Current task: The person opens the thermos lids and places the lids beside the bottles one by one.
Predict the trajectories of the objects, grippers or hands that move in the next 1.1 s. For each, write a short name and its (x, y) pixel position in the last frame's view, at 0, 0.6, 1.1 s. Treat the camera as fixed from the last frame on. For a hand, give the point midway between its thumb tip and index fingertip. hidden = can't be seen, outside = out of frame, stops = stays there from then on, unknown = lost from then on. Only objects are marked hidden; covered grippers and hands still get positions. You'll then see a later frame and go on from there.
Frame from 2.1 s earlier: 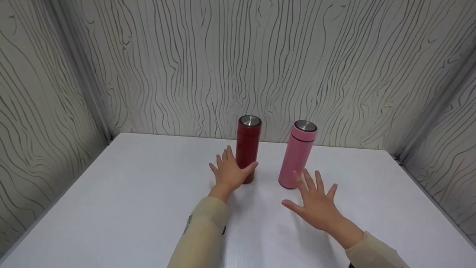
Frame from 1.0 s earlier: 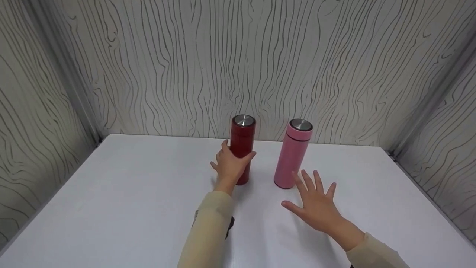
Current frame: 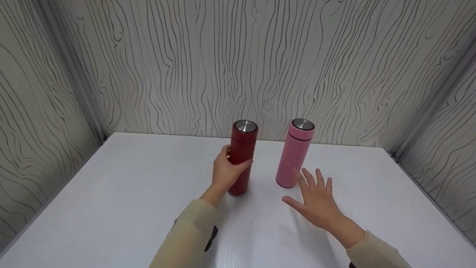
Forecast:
red thermos bottle: (241, 161) (240, 169) (245, 174)
red thermos lid: (245, 131) (254, 141) (266, 148)
left hand: (249, 159) (250, 168) (256, 175)
right hand: (294, 189) (296, 175) (285, 149)

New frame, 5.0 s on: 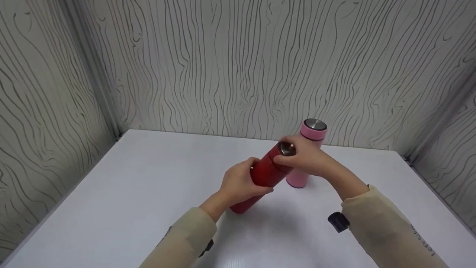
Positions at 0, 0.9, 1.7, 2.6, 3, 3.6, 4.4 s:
right hand: (283, 158) (283, 150) (285, 153) (284, 151) (284, 151) (283, 147) (286, 152)

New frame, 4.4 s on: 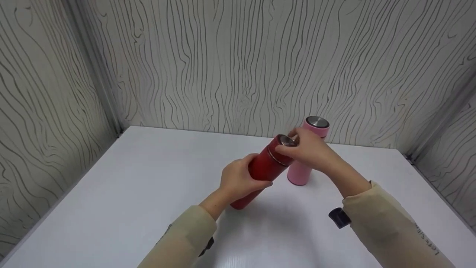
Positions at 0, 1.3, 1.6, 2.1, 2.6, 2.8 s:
red thermos lid: (283, 146) (283, 148) (283, 147) (283, 147) (287, 141) (293, 141)
right hand: (288, 149) (288, 148) (289, 154) (287, 151) (290, 146) (297, 143)

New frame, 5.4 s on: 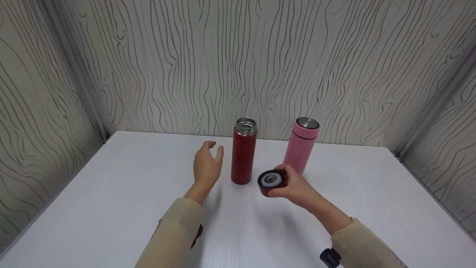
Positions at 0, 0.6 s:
red thermos lid: (271, 182) (256, 198)
right hand: (277, 187) (261, 206)

